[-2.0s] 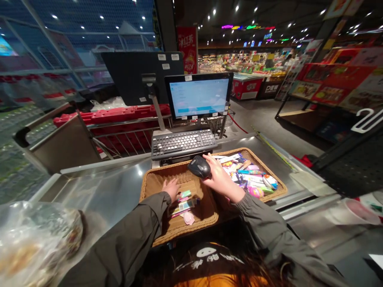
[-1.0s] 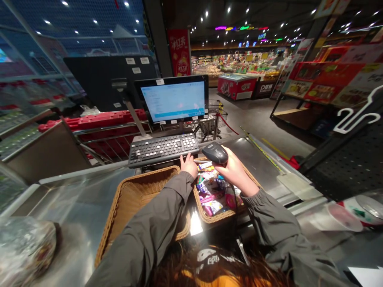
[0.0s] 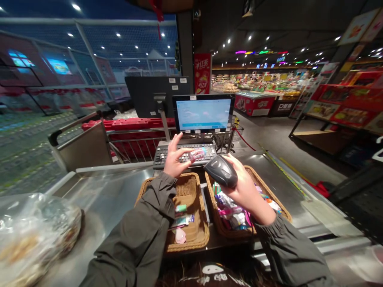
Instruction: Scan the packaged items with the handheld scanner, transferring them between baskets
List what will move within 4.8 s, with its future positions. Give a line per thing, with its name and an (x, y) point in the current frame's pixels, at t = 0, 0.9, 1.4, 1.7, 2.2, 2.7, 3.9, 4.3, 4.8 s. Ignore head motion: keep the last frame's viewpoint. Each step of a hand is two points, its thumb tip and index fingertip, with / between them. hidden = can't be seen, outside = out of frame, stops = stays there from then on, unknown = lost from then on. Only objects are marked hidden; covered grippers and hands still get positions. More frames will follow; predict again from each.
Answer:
black handheld barcode scanner: (221, 171) (205, 175) (197, 177) (193, 181) (192, 188) (214, 175) (256, 162) (231, 165) (207, 172)
small pink and blue bottle: (198, 154) (185, 157) (182, 183) (182, 194) (185, 224) (190, 225) stops
slim white packet with purple end: hidden hidden hidden hidden hidden hidden (233, 163) (209, 148) (184, 151)
left hand: (191, 158)/(193, 151) (178, 163)/(180, 156) (177, 187)/(179, 180) (177, 199)/(180, 191) (181, 225)/(188, 211) (196, 192)/(197, 190) (227, 165)/(226, 163) (199, 155)/(198, 152) (175, 158)/(174, 156)
right hand: (223, 183)/(218, 163) (209, 188)/(202, 174) (200, 190)/(195, 175) (198, 194)/(192, 181) (197, 200)/(191, 186) (215, 187)/(213, 171) (252, 171)/(254, 160) (230, 176)/(231, 159) (208, 184)/(203, 168)

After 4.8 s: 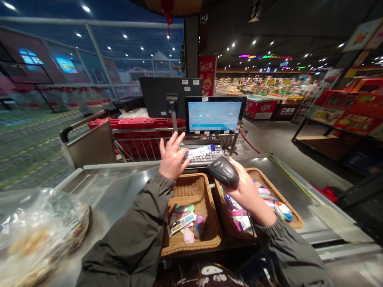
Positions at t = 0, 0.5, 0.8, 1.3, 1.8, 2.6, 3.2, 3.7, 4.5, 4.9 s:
black handheld barcode scanner: (223, 171) (221, 173) (219, 173) (215, 176) (212, 178) (260, 163) (262, 165) (257, 166) (225, 178) (223, 178)
slim white packet with purple end: (199, 151) (197, 153) (196, 158) (191, 181) (182, 224) hidden hidden hidden (178, 237) (178, 237)
orange snack packet: (234, 181) (234, 181) (234, 181) (234, 181) (234, 181) (234, 181) (235, 181) (233, 157) (209, 153) (203, 160)
left hand: (190, 157)/(188, 155) (189, 159)/(187, 157) (188, 164)/(186, 162) (184, 185)/(182, 183) (178, 225)/(180, 218) (220, 195)/(218, 186) (233, 188)/(228, 178) (227, 164)/(227, 155) (200, 162)/(199, 153) (195, 169)/(194, 159)
right hand: (225, 184)/(219, 168) (223, 185)/(218, 170) (221, 186)/(216, 172) (217, 188)/(213, 175) (214, 191)/(210, 172) (256, 173)/(258, 158) (260, 175)/(264, 157) (254, 178)/(257, 159) (229, 192)/(221, 175) (227, 191)/(221, 175)

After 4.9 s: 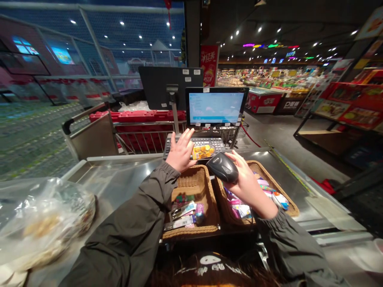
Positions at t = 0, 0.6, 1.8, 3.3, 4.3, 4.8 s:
black handheld barcode scanner: (222, 167) (216, 167) (202, 173) (275, 154) (245, 160) (232, 165)
orange snack packet: (203, 151) (190, 166) (173, 212) hidden hidden hidden
slim tan stick packet: hidden hidden hidden hidden (226, 143) (214, 145)
left hand: (196, 159)/(194, 150) (184, 173)/(183, 164) (166, 218)/(175, 202) (248, 184)/(251, 177) (216, 146)/(217, 144) (203, 149)/(204, 147)
right hand: (226, 180)/(221, 165) (219, 180)/(214, 167) (207, 185)/(201, 174) (271, 165)/(274, 148) (248, 172)/(242, 155) (236, 177)/(230, 162)

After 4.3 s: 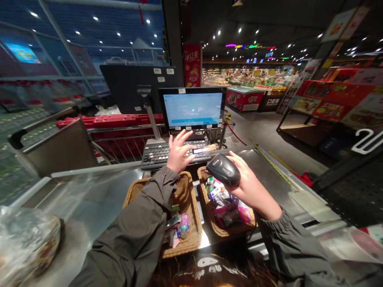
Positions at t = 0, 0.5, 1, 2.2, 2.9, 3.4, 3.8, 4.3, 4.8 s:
black handheld barcode scanner: (223, 169) (210, 176) (198, 177) (178, 189) (229, 168) (265, 164) (271, 161) (270, 163) (230, 168)
slim tan stick packet: (205, 149) (191, 153) (175, 168) (157, 222) hidden hidden hidden hidden hidden
blue and purple pen-shaped item: hidden hidden hidden hidden hidden (243, 177) (241, 175) (241, 168) (204, 152)
left hand: (194, 153)/(195, 151) (180, 158)/(181, 156) (165, 171)/(166, 168) (151, 221)/(155, 217) (189, 203)/(193, 190) (241, 188)/(238, 185) (237, 188)/(237, 186) (230, 165)/(228, 169) (193, 153)/(196, 153)
right hand: (227, 182)/(220, 164) (214, 189)/(207, 172) (202, 191)/(196, 177) (183, 204)/(175, 191) (225, 181)/(227, 161) (261, 176)/(268, 156) (266, 174)/(274, 154) (265, 175)/(272, 156) (231, 182)/(230, 158)

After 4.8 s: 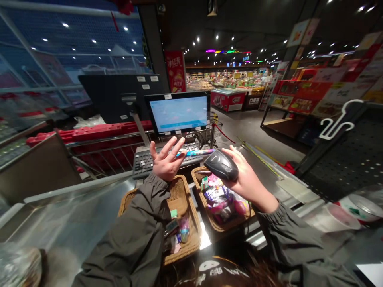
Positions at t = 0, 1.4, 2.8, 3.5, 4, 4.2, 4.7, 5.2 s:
black handheld barcode scanner: (221, 165) (185, 180) (231, 160) (245, 157) (234, 161) (221, 166) (205, 173) (196, 174)
blue and purple pen-shaped item: (195, 153) (161, 186) (161, 234) stops
yellow and orange candy tube: hidden hidden hidden hidden (207, 155) (192, 150) (175, 155) (166, 159)
left hand: (185, 156)/(188, 155) (148, 188)/(150, 188) (179, 211)/(180, 197) (224, 180)/(221, 176) (198, 157)/(199, 159) (184, 156)/(184, 155) (166, 161)/(167, 160) (158, 165)/(158, 165)
right hand: (223, 178)/(219, 156) (190, 193)/(182, 178) (226, 172)/(229, 154) (244, 169)/(245, 151) (235, 173)/(233, 154) (223, 177)/(220, 157) (208, 185)/(200, 168) (201, 187)/(193, 170)

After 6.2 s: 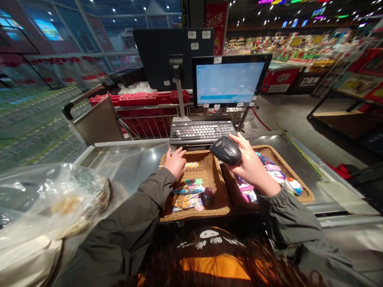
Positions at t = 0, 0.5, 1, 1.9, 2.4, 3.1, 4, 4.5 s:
black handheld barcode scanner: (226, 150) (224, 152) (253, 148) (294, 146) (279, 147) (247, 153) (220, 154) (215, 156)
yellow and orange candy tube: (191, 165) (197, 181) stops
slim white packet with purple end: hidden hidden hidden hidden (240, 144) (227, 131) (196, 157) (194, 171)
left hand: (185, 167)/(184, 168) (194, 183)/(193, 181) (202, 183)/(204, 180) (241, 173)/(240, 173) (230, 139)/(232, 143) (208, 130)/(210, 134) (185, 153)/(187, 156) (185, 165)/(186, 169)
right hand: (227, 163)/(223, 151) (226, 166)/(222, 153) (251, 160)/(252, 141) (289, 160)/(297, 137) (275, 161)/(280, 137) (251, 168)/(244, 151) (225, 167)/(219, 155) (220, 170)/(214, 157)

